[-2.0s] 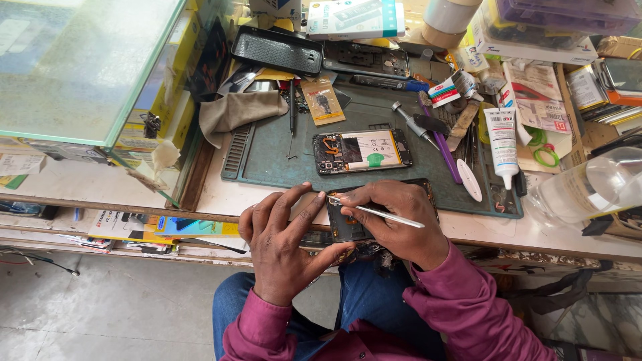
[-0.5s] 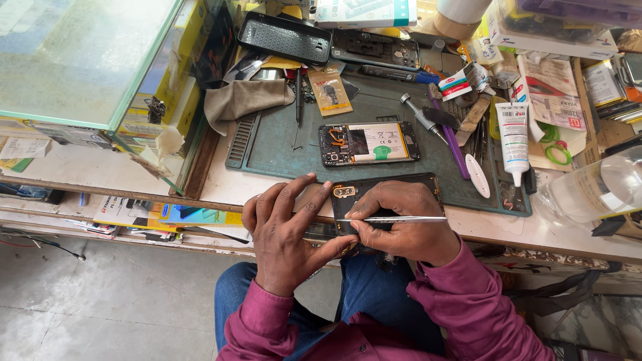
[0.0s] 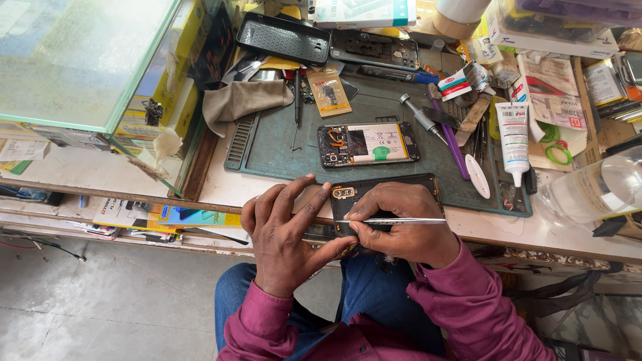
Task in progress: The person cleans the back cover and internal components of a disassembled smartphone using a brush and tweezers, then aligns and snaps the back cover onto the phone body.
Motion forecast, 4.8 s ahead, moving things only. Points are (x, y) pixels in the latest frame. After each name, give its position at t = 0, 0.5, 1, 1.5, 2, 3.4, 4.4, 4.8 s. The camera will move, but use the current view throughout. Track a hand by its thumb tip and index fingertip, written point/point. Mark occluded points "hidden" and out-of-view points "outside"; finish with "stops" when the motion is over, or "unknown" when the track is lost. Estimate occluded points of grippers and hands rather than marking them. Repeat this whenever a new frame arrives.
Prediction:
black phone back cover: (373, 201) (336, 160) (353, 124) (323, 155) (300, 244) (267, 252) (267, 254) (274, 257)
metal tweezers: (393, 221) (357, 185) (381, 146) (370, 153) (367, 250) (327, 260) (306, 301) (316, 296)
left hand: (357, 240)/(328, 183) (326, 199)/(297, 146) (347, 159)/(322, 113) (323, 188)/(293, 126) (281, 297)/(239, 224) (254, 304)/(205, 224) (257, 306)/(211, 232) (265, 305)/(219, 232)
right hand: (355, 224)/(360, 218) (328, 183)/(334, 174) (351, 154)/(352, 145) (340, 150)/(340, 141) (329, 240)/(333, 223) (290, 252)/(297, 241) (272, 295)/(272, 288) (284, 292)/(285, 279)

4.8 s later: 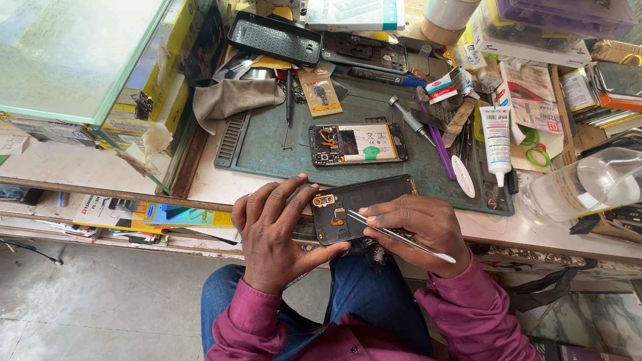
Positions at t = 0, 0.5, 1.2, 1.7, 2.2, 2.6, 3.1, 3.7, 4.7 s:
black phone back cover: (361, 207) (355, 209) (351, 213) (344, 218) (340, 215) (333, 211) (327, 207) (323, 199) (328, 203)
metal tweezers: (400, 236) (400, 220) (401, 225) (388, 235) (390, 233) (382, 227) (376, 225) (375, 214) (417, 196)
left hand: (351, 248)/(313, 187) (346, 245)/(310, 190) (315, 221)/(312, 192) (298, 229)/(304, 180) (338, 263)/(286, 171) (330, 244)/(287, 175) (322, 238)/(279, 174) (318, 232)/(277, 172) (323, 243)/(276, 171)
right hand: (370, 235)/(374, 222) (375, 228)/(374, 206) (375, 232)/(375, 217) (361, 245)/(362, 232) (362, 241)/(360, 224) (356, 237)/(353, 219) (347, 237)/(344, 216) (349, 220)/(346, 203) (388, 194)/(386, 177)

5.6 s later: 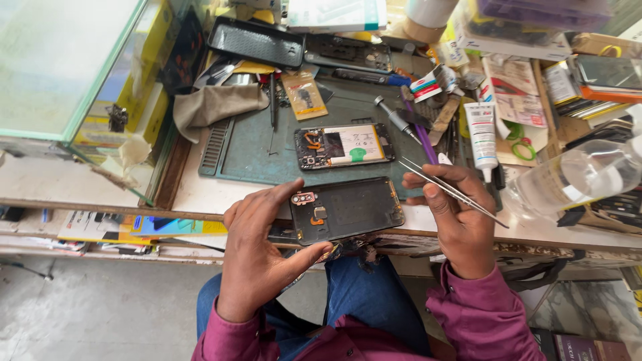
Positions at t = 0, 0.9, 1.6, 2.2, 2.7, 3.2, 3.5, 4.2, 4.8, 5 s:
black phone back cover: (347, 210) (353, 220) (339, 244) (340, 244) (339, 243) (338, 242) (339, 243) (340, 242) (335, 239) (337, 236)
metal tweezers: (453, 192) (432, 209) (438, 204) (430, 224) (432, 227) (433, 225) (429, 224) (430, 225) (432, 171) (432, 155)
left hand: (331, 248)/(298, 180) (371, 262)/(334, 176) (361, 278)/(312, 218) (361, 281)/(312, 220) (364, 280)/(307, 214) (359, 276)/(306, 212) (363, 280)/(293, 202) (363, 280)/(305, 211) (352, 273)/(302, 209) (354, 270)/(304, 206)
right hand: (428, 187)/(427, 169) (404, 204)/(402, 189) (418, 205)/(411, 191) (395, 216)/(401, 206) (395, 216)/(400, 203) (395, 215)/(397, 202) (394, 214)/(395, 202) (396, 215)/(396, 202) (442, 174)/(457, 184) (418, 170)/(444, 163)

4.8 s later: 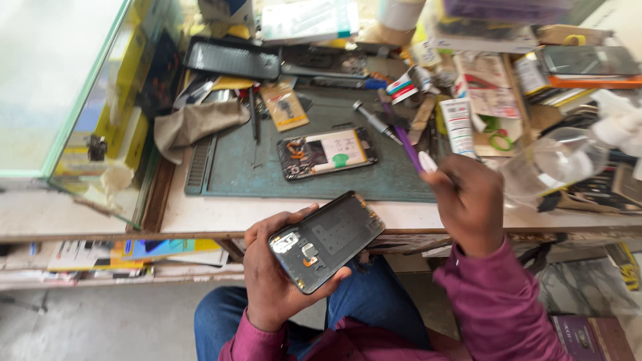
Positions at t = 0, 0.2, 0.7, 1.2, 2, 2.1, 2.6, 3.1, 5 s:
black phone back cover: (327, 242) (329, 239) (328, 233) (326, 235) (322, 235) (323, 235) (326, 233) (331, 228) (291, 206)
metal tweezers: (412, 167) (412, 152) (403, 161) stops
white glue tube: (457, 126) (457, 126) (457, 126) (472, 116) (503, 64) (535, 33) (461, 106) (457, 105) hidden
left hand: (347, 271)/(293, 217) (349, 268)/(295, 214) (348, 264)/(292, 208) (343, 263)/(288, 207) (339, 267)/(288, 212) (341, 266)/(287, 211) (342, 265)/(291, 210) (348, 262)/(296, 204) (300, 252)/(245, 193)
right hand: (422, 168)/(438, 176) (401, 167)/(424, 157) (441, 143)/(445, 131) (462, 136)/(463, 114) (485, 106)/(485, 89) (512, 89)/(506, 84) (458, 139)/(459, 118) (471, 128)/(471, 117) (349, 203)/(324, 187)

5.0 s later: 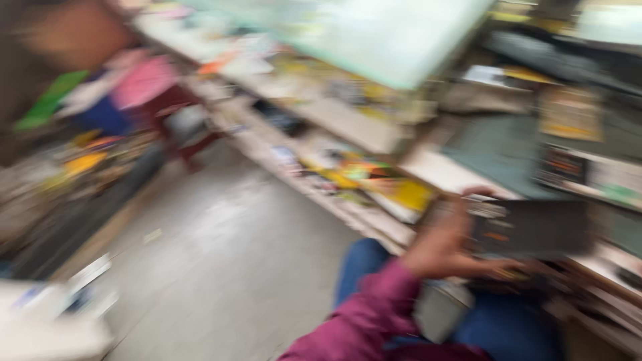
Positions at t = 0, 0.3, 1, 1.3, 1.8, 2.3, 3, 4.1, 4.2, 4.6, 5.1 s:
black phone back cover: (527, 228) (539, 253) (549, 260) (550, 257) (553, 258) (554, 256) (544, 243) (560, 197) (556, 198) (557, 200) (561, 202)
small black brush: hidden outside outside outside outside (623, 297) outside (615, 250) (585, 260) (592, 260) (578, 269)
left hand: (507, 271)/(486, 192) (508, 286)/(501, 209) (519, 302)/(523, 223) (521, 295)/(524, 224) (520, 295)/(517, 223) (521, 297)/(515, 221) (512, 277)/(523, 202) (600, 183)/(609, 146) (594, 185)/(604, 147) (599, 187)/(594, 152) (598, 188)/(595, 157)
right hand: (606, 264)/(584, 231) outside outside outside/(616, 279) outside/(639, 281) outside/(608, 276) outside outside/(612, 252) (634, 275)/(599, 258) (637, 274)/(605, 259) outside/(599, 263)

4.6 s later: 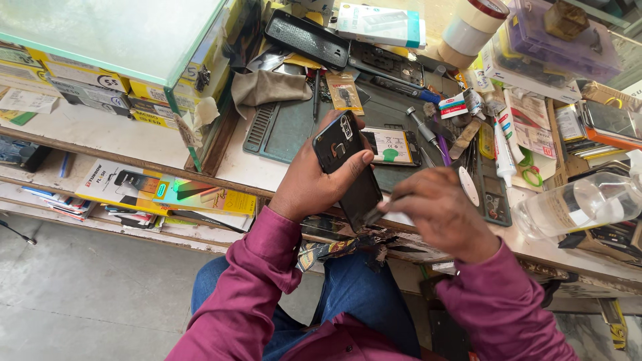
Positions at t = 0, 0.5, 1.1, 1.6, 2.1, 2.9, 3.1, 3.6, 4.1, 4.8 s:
black phone back cover: (348, 172) (351, 174) (352, 177) (349, 175) (350, 179) (348, 178) (347, 178) (348, 178) (359, 229) (356, 264)
small black brush: (381, 211) (375, 222) (389, 205) (384, 206) (382, 220) (392, 207) (381, 217) (378, 222) (436, 223) (401, 299)
left hand: (370, 155)/(360, 127) (370, 156)/(361, 131) (371, 164)/(359, 137) (371, 166)/(358, 135) (369, 170)/(359, 137) (366, 171)/(356, 141) (366, 170)/(357, 140) (369, 170)/(358, 140) (304, 157)/(379, 152) (317, 195)/(373, 200)
right hand: (405, 209)/(387, 207) (409, 213)/(385, 211) (410, 208)/(390, 206) (404, 212)/(383, 209) (404, 218)/(384, 214) (407, 207)/(390, 209) (408, 214)/(384, 214) (403, 218)/(384, 216) (450, 228)/(441, 213) (425, 285)/(396, 294)

